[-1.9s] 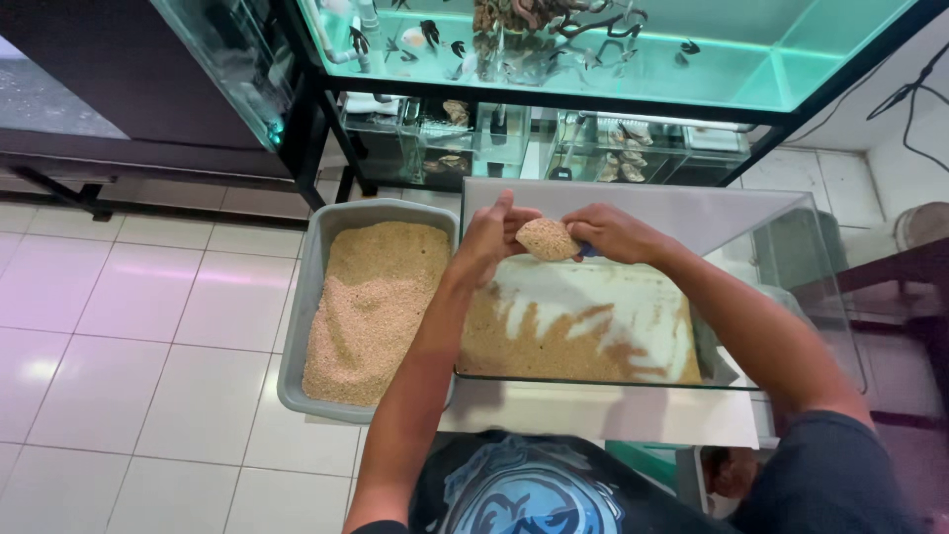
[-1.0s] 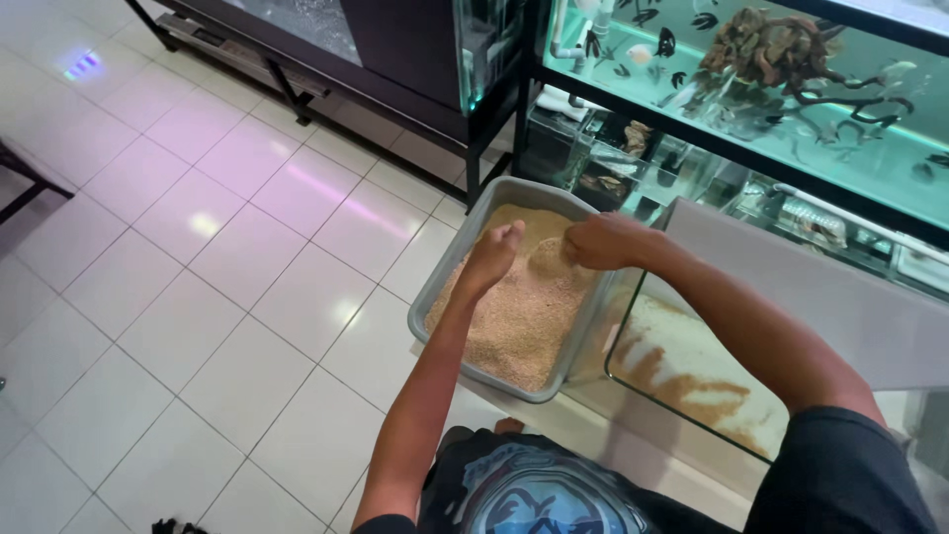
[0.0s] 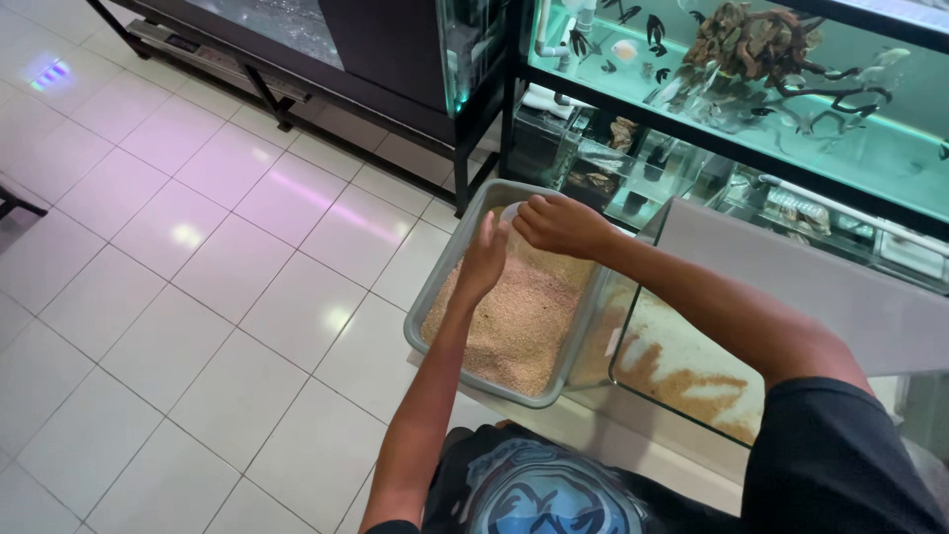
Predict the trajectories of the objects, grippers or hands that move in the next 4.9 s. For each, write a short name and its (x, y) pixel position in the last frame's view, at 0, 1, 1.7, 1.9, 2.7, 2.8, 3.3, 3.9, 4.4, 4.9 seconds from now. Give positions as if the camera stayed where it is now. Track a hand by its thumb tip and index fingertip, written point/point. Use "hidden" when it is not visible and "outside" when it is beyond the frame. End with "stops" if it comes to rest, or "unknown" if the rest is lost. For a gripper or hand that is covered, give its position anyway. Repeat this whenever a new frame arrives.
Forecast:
clear plastic scoop with blue handle: (513, 217) (757, 280) (733, 362) (684, 389) (701, 402) (710, 400) (759, 334) (624, 261) (550, 260) (549, 242)
left hand: (509, 223)/(493, 215) (769, 266)/(761, 247) (738, 367)/(732, 353) (728, 344)/(715, 332) (745, 325)/(699, 324) (746, 322)/(701, 344) (786, 275)/(753, 343) (676, 201)/(626, 246) (523, 233)/(515, 263) (536, 252)/(521, 236)
right hand: (523, 226)/(530, 221) (782, 292)/(778, 279) (751, 393)/(760, 368) (698, 415)/(704, 393) (717, 410)/(724, 420) (734, 399)/(739, 406) (783, 325)/(772, 342) (642, 246)/(640, 264) (566, 256)/(574, 259) (554, 264)/(566, 241)

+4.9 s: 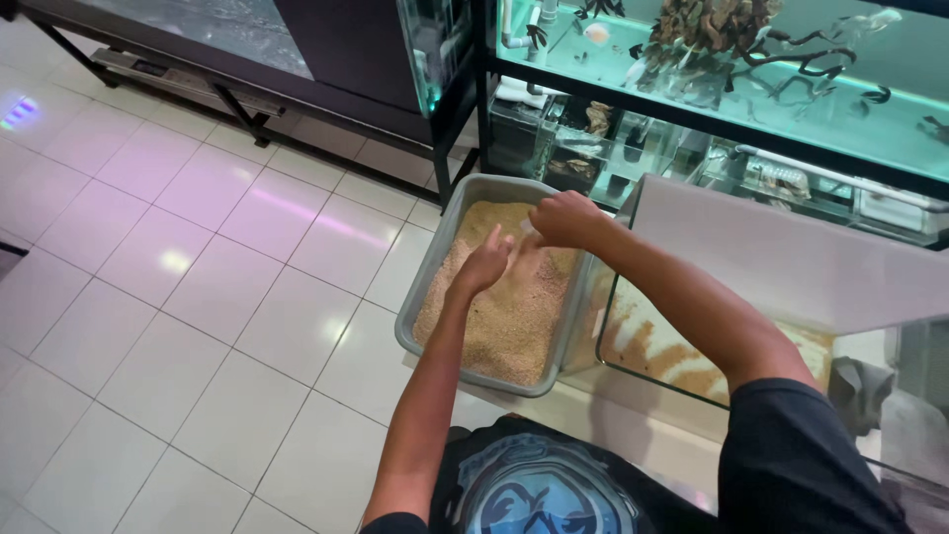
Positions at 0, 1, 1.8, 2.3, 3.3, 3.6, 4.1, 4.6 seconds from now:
clear plastic scoop with blue handle: (528, 228) (567, 214) (739, 285) (657, 317) (662, 367) (697, 339) (691, 258) (551, 239)
left hand: (514, 239)/(499, 225) (534, 209)/(543, 188) (754, 268)/(736, 267) (690, 280)/(667, 277) (710, 284)/(666, 291) (729, 266)/(681, 299) (723, 187)/(683, 247) (521, 183)/(527, 237)
right hand: (535, 250)/(545, 226) (581, 210)/(583, 200) (731, 303)/(732, 288) (666, 340)/(668, 309) (681, 366)/(670, 375) (720, 334)/(731, 344) (715, 254)/(719, 265) (564, 224)/(574, 228)

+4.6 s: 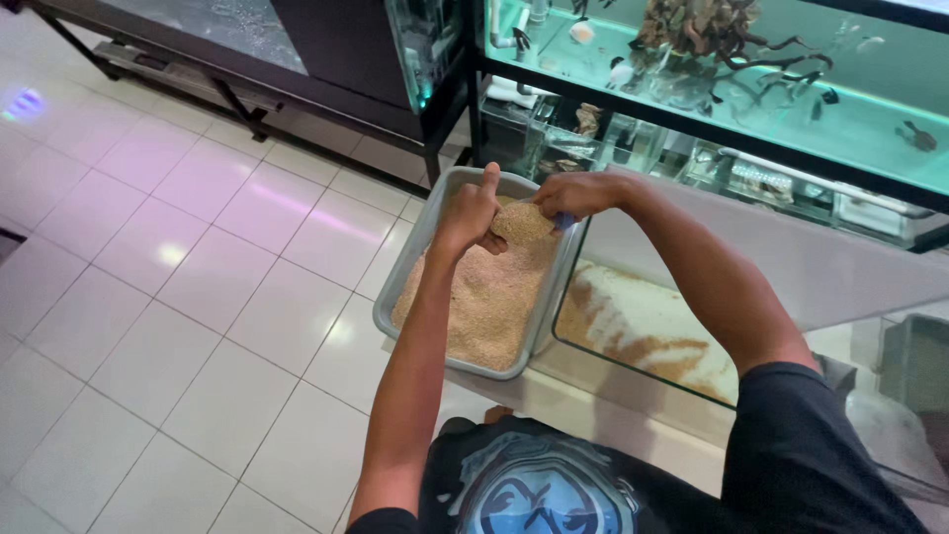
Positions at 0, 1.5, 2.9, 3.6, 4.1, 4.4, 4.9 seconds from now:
clear plastic scoop with blue handle: (526, 224) (509, 187) (726, 311) (668, 396) (619, 373) (638, 348) (675, 226)
left hand: (492, 165)/(501, 219) (492, 204)/(479, 189) (765, 288)/(755, 285) (696, 263)/(672, 270) (687, 261)/(660, 269) (681, 268)/(638, 298) (699, 151)/(658, 222)
right hand: (539, 209)/(548, 214) (525, 193)/(520, 180) (740, 338)/(740, 319) (680, 420)/(700, 421) (632, 383)/(637, 388) (656, 343)/(658, 357) (694, 209)/(698, 236)

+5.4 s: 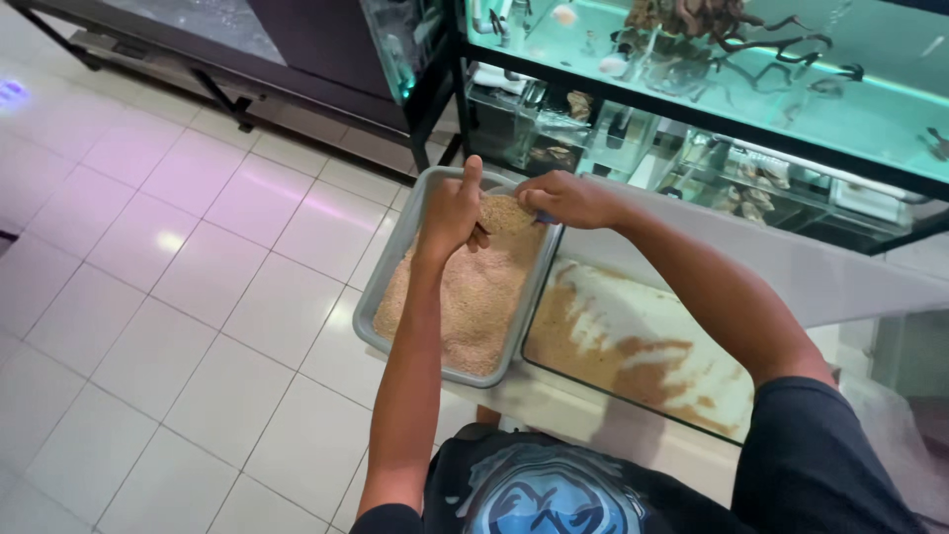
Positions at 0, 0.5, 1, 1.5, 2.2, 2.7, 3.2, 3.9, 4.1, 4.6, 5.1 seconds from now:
clear plastic scoop with blue handle: (507, 215) (462, 245) (470, 209) (471, 183) (634, 230) (584, 289) (550, 328) (569, 342) (594, 322) (607, 253) (495, 233)
left hand: (477, 163)/(488, 211) (442, 196)/(456, 228) (443, 180)/(458, 194) (449, 164)/(465, 161) (627, 195)/(629, 189) (623, 257)/(631, 246) (621, 242)/(615, 244) (626, 233)/(620, 238) (629, 226)/(622, 237) (572, 196)/(608, 222) (453, 193)/(487, 207)
right hand: (521, 197)/(522, 216) (467, 247)/(473, 242) (478, 228)/(479, 193) (482, 203)/(477, 172) (653, 222)/(653, 225) (576, 277)/(577, 275) (556, 336)/(555, 331) (590, 331)/(595, 346) (614, 308)/(629, 326) (627, 235)/(640, 267) (506, 213)/(518, 236)

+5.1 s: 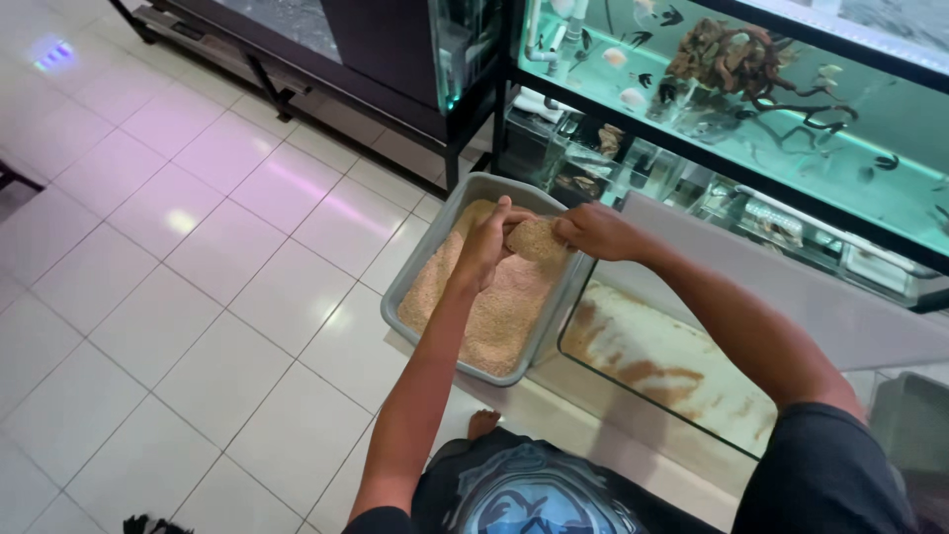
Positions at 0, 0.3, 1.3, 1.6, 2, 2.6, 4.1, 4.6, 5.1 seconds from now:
clear plastic scoop with blue handle: (538, 239) (499, 254) (485, 233) (540, 254) (557, 274) (565, 276) stops
left hand: (506, 196)/(533, 214) (474, 232)/(479, 242) (488, 309)/(467, 275) (504, 313)/(489, 276) (537, 286)/(517, 243) (552, 268)/(560, 231) (509, 236)/(508, 219) (500, 233)/(488, 206) (563, 249)/(558, 225)
right hand: (553, 221)/(559, 246) (505, 244)/(527, 248) (500, 247)/(484, 224) (552, 264)/(553, 236) (575, 268)/(567, 260) (582, 265)/(567, 260) stops

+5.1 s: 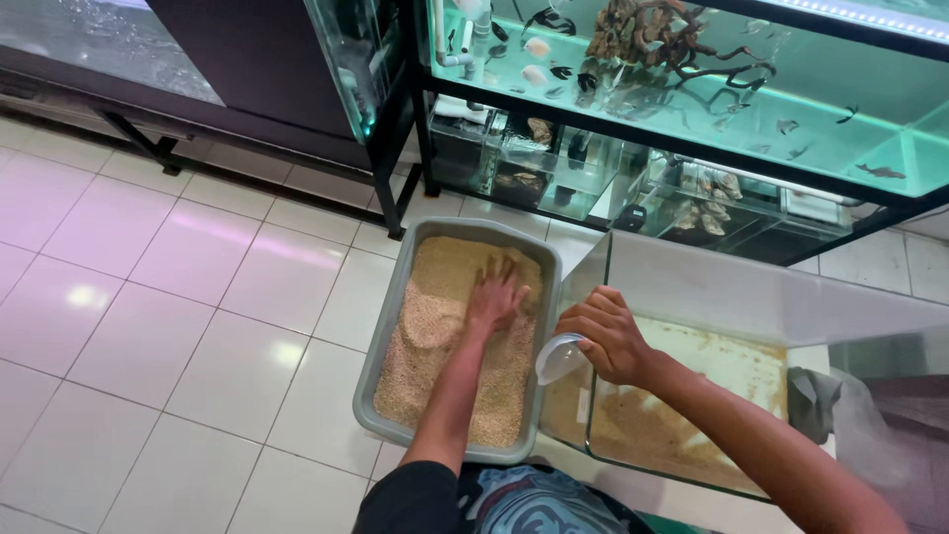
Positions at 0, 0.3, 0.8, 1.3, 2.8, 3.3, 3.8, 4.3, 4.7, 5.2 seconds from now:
clear plastic scoop with blue handle: (560, 357) (559, 358) (558, 356) (549, 356) hidden hidden (561, 393) (576, 391) (649, 380) (649, 324)
left hand: (531, 289)/(519, 262) (541, 333)/(542, 302) (517, 399)/(529, 368) (503, 360)/(519, 339) (674, 339)/(671, 327) (669, 333)/(666, 321) (672, 331)/(669, 321) (664, 324)/(660, 316) (656, 309)/(649, 307) (588, 285)/(626, 287)
right hand: (580, 346)/(553, 331) (578, 350)/(551, 332) (578, 348)/(555, 332) (565, 350)/(558, 328) (582, 349)/(590, 338) (578, 370)/(599, 369) (564, 398)/(558, 389) (589, 383)/(581, 393) (658, 364)/(671, 377) (655, 305)/(673, 323)

